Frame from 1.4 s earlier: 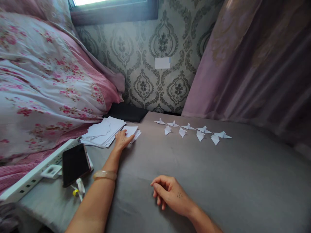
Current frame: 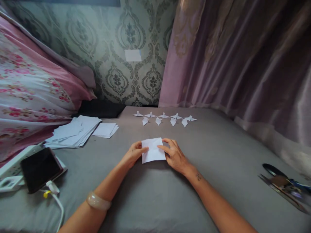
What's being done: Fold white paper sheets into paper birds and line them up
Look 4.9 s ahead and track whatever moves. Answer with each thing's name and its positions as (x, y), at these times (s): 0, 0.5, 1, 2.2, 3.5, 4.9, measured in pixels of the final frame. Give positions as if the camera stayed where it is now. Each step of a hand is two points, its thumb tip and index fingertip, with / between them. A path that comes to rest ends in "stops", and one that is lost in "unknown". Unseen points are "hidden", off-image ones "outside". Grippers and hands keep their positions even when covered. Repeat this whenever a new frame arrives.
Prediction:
small white square paper sheet: (154, 150) (154, 151) (154, 148) (157, 149) (160, 155) (159, 154)
left hand: (151, 148)/(151, 144) (152, 165)/(150, 156) (145, 150)/(143, 153) (156, 155)/(154, 153) (160, 150)/(161, 153) (149, 156)/(155, 152)
right hand: (167, 153)/(158, 148) (164, 156)/(160, 155) (163, 150)/(164, 154) (171, 154)/(165, 152) (163, 149)/(163, 144) (166, 153)/(160, 151)

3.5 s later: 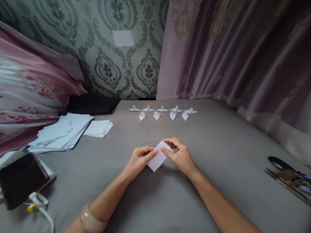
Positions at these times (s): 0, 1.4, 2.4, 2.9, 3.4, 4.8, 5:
small white square paper sheet: (159, 156) (159, 152) (158, 147) (158, 146) (157, 146) (159, 147) (160, 144)
left hand: (159, 151)/(160, 152) (147, 155)/(154, 150) (154, 151)/(155, 152) (153, 150)/(151, 153) (158, 156)/(159, 150) (155, 148)/(154, 149) (157, 149)/(156, 148)
right hand: (162, 148)/(162, 142) (166, 151)/(159, 149) (165, 154)/(162, 153) (163, 148)/(165, 152) (162, 148)/(160, 147) (164, 149)/(164, 139) (165, 149)/(165, 136)

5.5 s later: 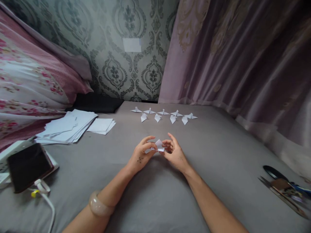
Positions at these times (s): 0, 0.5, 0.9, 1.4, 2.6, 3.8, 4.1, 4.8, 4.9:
left hand: (155, 150)/(157, 151) (157, 147)/(156, 146) (158, 149)/(157, 148) (155, 147)/(156, 146) (154, 150)/(154, 152) (153, 150)/(153, 151) (152, 150)/(155, 153) (149, 155)/(153, 157) (149, 154)/(152, 153)
right hand: (161, 152)/(168, 134) (163, 151)/(165, 138) (163, 150)/(162, 150) (165, 148)/(163, 144) (163, 150)/(162, 153) (163, 150)/(165, 153) (164, 151)/(160, 149) (172, 155)/(164, 156) (173, 154)/(166, 154)

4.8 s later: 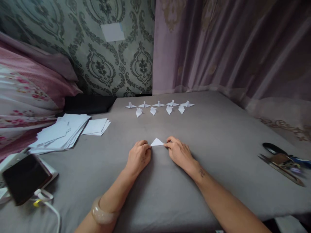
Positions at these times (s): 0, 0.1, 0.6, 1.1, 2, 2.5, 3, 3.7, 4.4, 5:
small white square paper sheet: (157, 142) (157, 143) (161, 146) (161, 145) (162, 145) (162, 141) (159, 140) (156, 139) (152, 139) (151, 137)
left hand: (147, 149)/(152, 150) (147, 148)/(151, 146) (154, 151)/(159, 152) (160, 149)/(159, 145) (159, 149)/(158, 142) (163, 147)/(158, 140) (152, 137)/(149, 135) (154, 139)/(150, 131) (153, 138)/(149, 132) (147, 135)/(148, 135)
right hand: (171, 146)/(163, 147) (172, 145)/(165, 146) (172, 143)/(165, 142) (167, 142)/(164, 143) (166, 143)/(163, 145) (165, 139)/(163, 141) (168, 136)/(168, 138) (162, 140)/(161, 138) (159, 142)/(158, 143) (160, 142)/(158, 145)

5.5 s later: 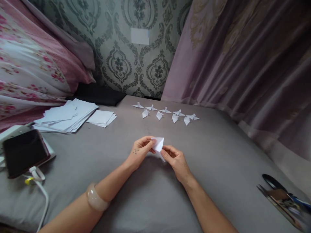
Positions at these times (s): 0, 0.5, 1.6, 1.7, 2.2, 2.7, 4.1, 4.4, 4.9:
small white square paper sheet: (158, 144) (160, 147) (157, 144) (156, 142) (158, 143) (158, 142) (160, 138) stops
left hand: (157, 141)/(157, 141) (160, 144)/(160, 142) (152, 141)/(149, 137) (149, 140)/(147, 134) (156, 146)/(155, 137) (157, 154)/(156, 148) (161, 146)/(160, 148) stops
right hand: (161, 151)/(159, 148) (162, 151)/(159, 150) (168, 147)/(161, 140) (166, 147)/(161, 138) (169, 150)/(163, 145) (171, 150)/(164, 140) (169, 151)/(167, 150) (170, 147)/(167, 149) (169, 150)/(162, 150)

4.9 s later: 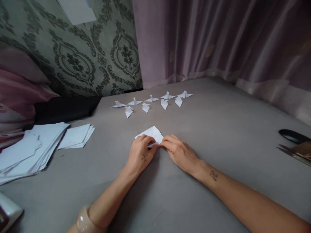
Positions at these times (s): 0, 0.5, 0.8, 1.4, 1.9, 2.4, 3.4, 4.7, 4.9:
left hand: (157, 144)/(156, 144) (146, 146)/(153, 147) (149, 141)/(145, 130) (156, 147)/(160, 147) (154, 154)/(166, 144) (152, 149)/(160, 146) (156, 150)/(156, 151) (154, 144)/(158, 143) (155, 148)/(163, 148)
right hand: (167, 145)/(159, 149) (170, 151)/(159, 151) (168, 151)/(157, 148) (174, 145)/(166, 149) (178, 146)/(167, 145) (166, 144)/(164, 142) (167, 149)/(165, 150) (170, 153)/(158, 155) (173, 153)/(161, 157)

